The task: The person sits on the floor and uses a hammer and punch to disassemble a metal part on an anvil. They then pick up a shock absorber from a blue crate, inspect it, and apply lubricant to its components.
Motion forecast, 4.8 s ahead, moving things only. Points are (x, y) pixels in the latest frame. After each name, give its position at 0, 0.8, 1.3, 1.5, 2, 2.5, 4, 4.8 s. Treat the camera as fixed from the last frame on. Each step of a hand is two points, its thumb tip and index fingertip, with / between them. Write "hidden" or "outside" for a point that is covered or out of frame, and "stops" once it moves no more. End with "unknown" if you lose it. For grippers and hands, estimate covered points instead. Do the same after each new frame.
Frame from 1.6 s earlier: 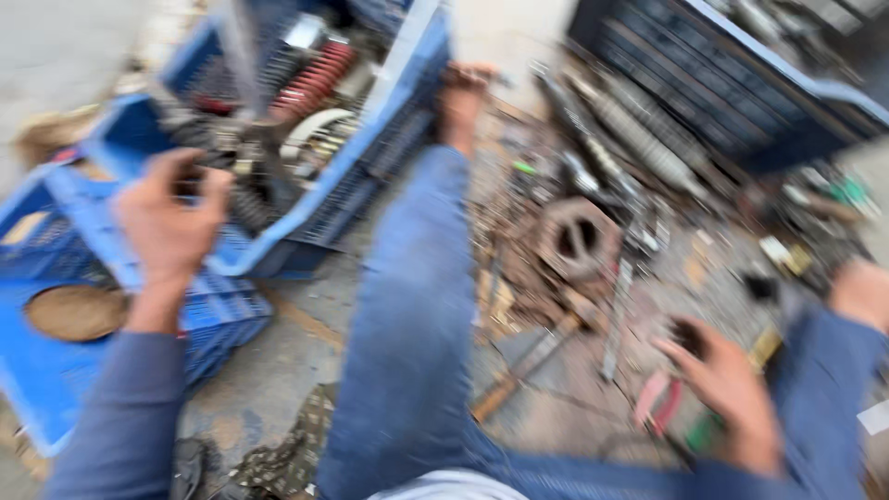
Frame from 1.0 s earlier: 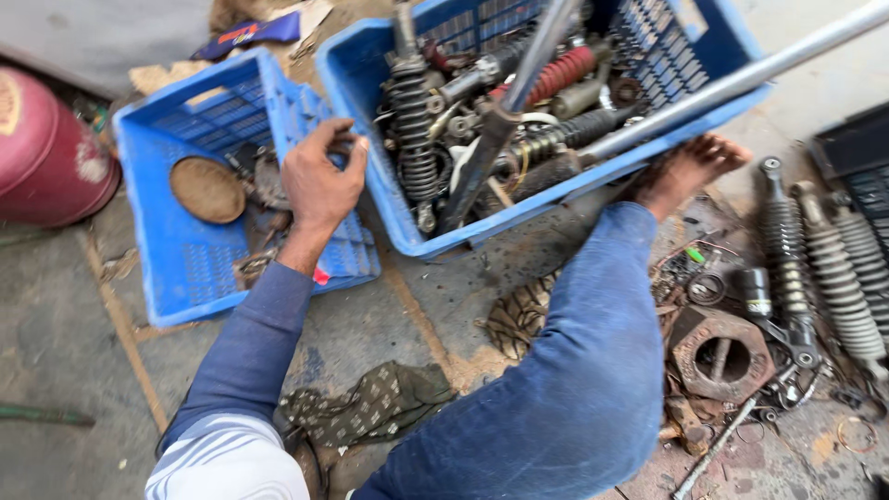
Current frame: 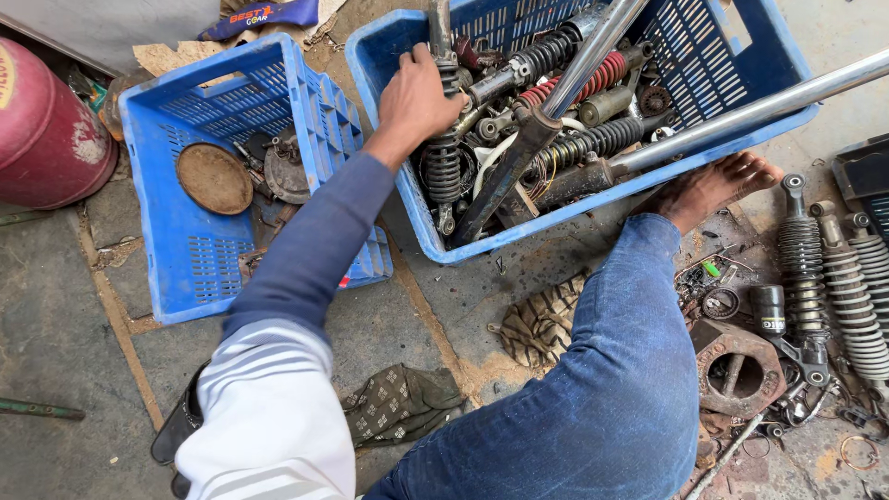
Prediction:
black coil-spring shock absorber: (443, 122) (445, 100) (421, 92) (415, 86) (413, 75) (412, 74) (406, 92) (426, 80)
left hand: (459, 98)/(419, 55) (444, 27)/(421, 11) (383, 20)/outside (361, 25)/(318, 2) (346, 16)/outside (388, 24)/outside (416, 24)/(358, 18) (431, 42)/(379, 22)
right hand: (705, 157)/(755, 139) (705, 158)/(742, 141) (702, 157)/(739, 138) (700, 159)/(741, 140) (698, 157)/(741, 140) (699, 150)/(746, 135) (696, 153)/(737, 135) (689, 154)/(732, 132)

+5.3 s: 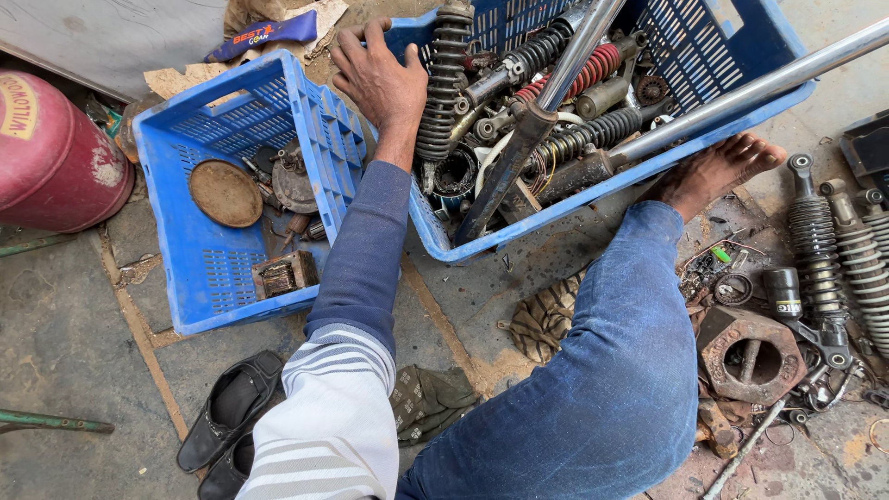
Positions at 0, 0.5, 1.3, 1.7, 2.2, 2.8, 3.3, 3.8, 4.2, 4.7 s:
left hand: (413, 46)/(387, 26) (400, 44)/(388, 23) (384, 44)/(383, 22) (380, 44)/(374, 23) (387, 44)/(372, 22) (387, 43)/(374, 23) (392, 40)/(378, 27) (397, 36)/(380, 24) (404, 36)/(379, 19) (540, 89)/(542, 64)
right hand: (699, 140)/(742, 112) (708, 141)/(747, 114) (707, 135)/(748, 109) (704, 135)/(748, 111) (703, 130)/(748, 108) (697, 143)/(738, 119) (703, 140)/(743, 116) (704, 145)/(737, 121) (707, 155)/(735, 133) (708, 165)/(727, 156)

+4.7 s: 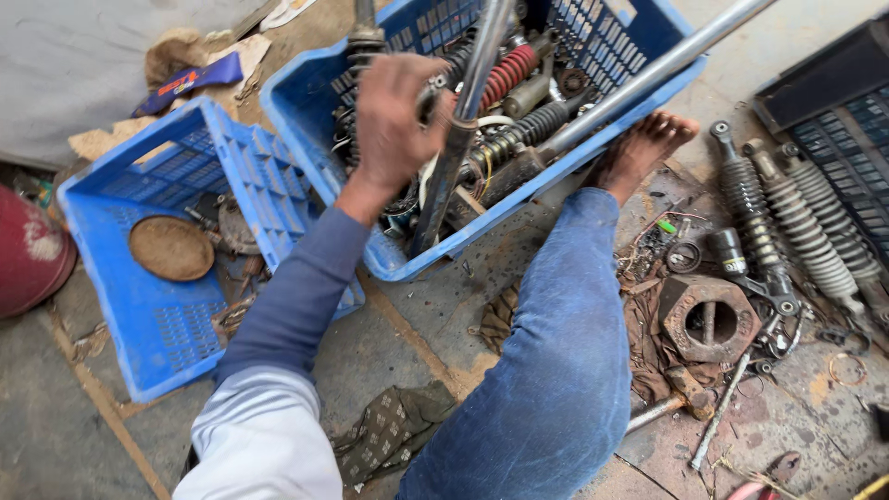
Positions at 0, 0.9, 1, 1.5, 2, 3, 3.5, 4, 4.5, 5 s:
chrome fork tube with dark lower leg: (461, 129) (459, 131) (458, 130) (447, 138) (340, 155) (310, 143) stops
shock absorber with black gas canister: (517, 136) (517, 136) (517, 136) (517, 136) (517, 136) (517, 136) (517, 136) (508, 167) (512, 161) (537, 178)
left hand: (449, 99)/(444, 75) (480, 150)/(448, 121) (477, 149)/(445, 121) (465, 151)/(438, 140) (374, 166)/(288, 123) (435, 197)/(434, 184) (449, 194)/(438, 187) (452, 188)/(436, 180) (434, 176)/(427, 164) (452, 196)/(437, 161)
right hand: (640, 136)/(655, 124) (622, 149)/(638, 114) (623, 148)/(638, 113) (625, 143)/(644, 114) (624, 137)/(644, 107) (623, 157)/(642, 129) (617, 156)/(634, 122) (618, 162)/(634, 133) (808, 274)/(833, 267) outside

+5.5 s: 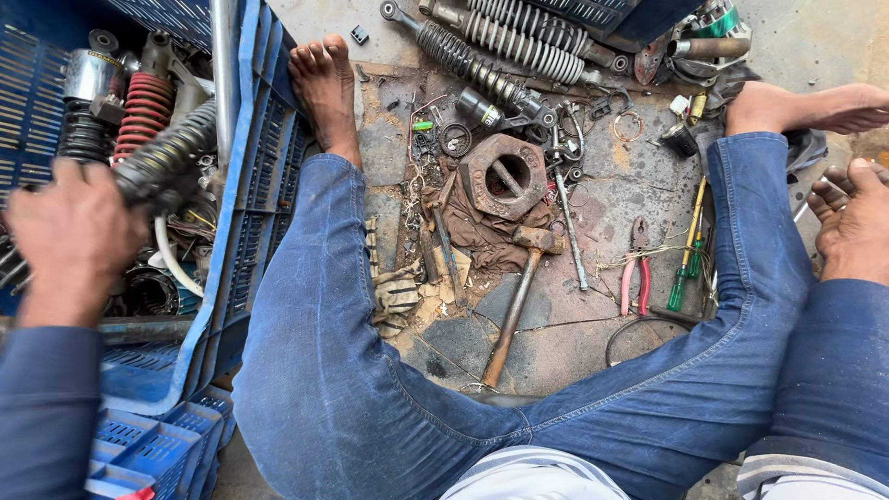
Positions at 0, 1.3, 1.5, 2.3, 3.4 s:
shock absorber with black gas canister: (167, 157) (182, 205) (174, 202) (144, 209) (214, 284)
left hand: (138, 216)/(91, 198) (149, 256)/(95, 241) (137, 258)/(93, 241) (118, 300)/(78, 333) (250, 361)/(246, 363)
right hand: (858, 160)/(866, 156) (739, 199)/(759, 178) (729, 202)/(750, 179) (719, 186)/(741, 158) (711, 202)/(731, 175)

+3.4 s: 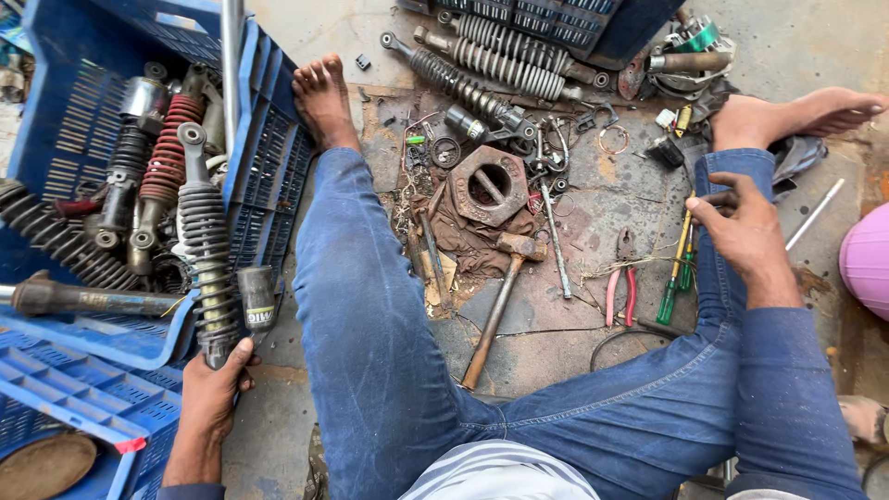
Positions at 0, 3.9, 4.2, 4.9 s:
shock absorber with black gas canister: (208, 257) (138, 236) (184, 242) (184, 242)
left hand: (250, 342)/(247, 345) (24, 319)/outside outside (437, 121)/(431, 107)

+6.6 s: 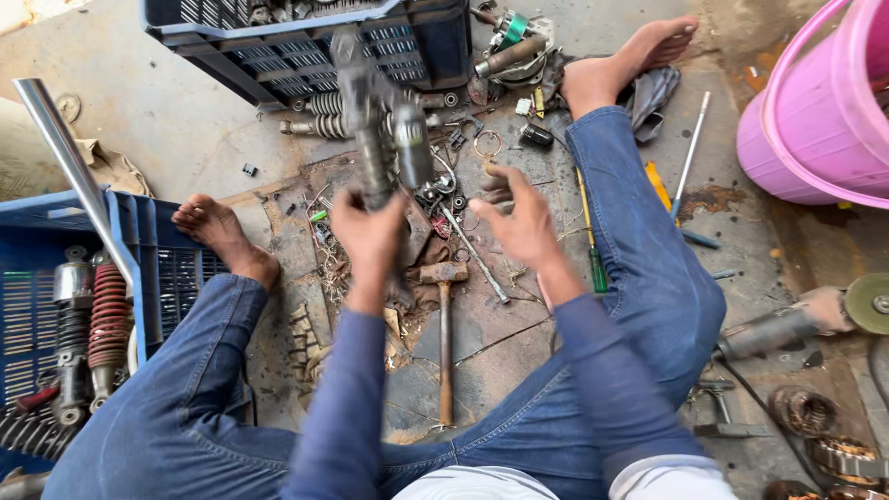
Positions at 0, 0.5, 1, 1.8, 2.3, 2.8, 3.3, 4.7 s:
shock absorber with black gas canister: (372, 160) (399, 261) (425, 274) (405, 264) (357, 251) (357, 241) (362, 243) (373, 261)
left hand: (398, 195)/(376, 191) (416, 259)/(413, 263) (427, 260)/(439, 266) (415, 259)/(416, 252) (383, 259)/(373, 236) (336, 257)/(365, 224) (344, 259)/(339, 239) (349, 256)/(353, 234)
right hand: (475, 208)/(488, 177) (439, 299)/(435, 290) (458, 296)/(456, 294) (472, 279)/(463, 284) (472, 275)/(454, 292) (480, 269)/(460, 301) (481, 269)/(461, 305) (488, 271)/(474, 270)

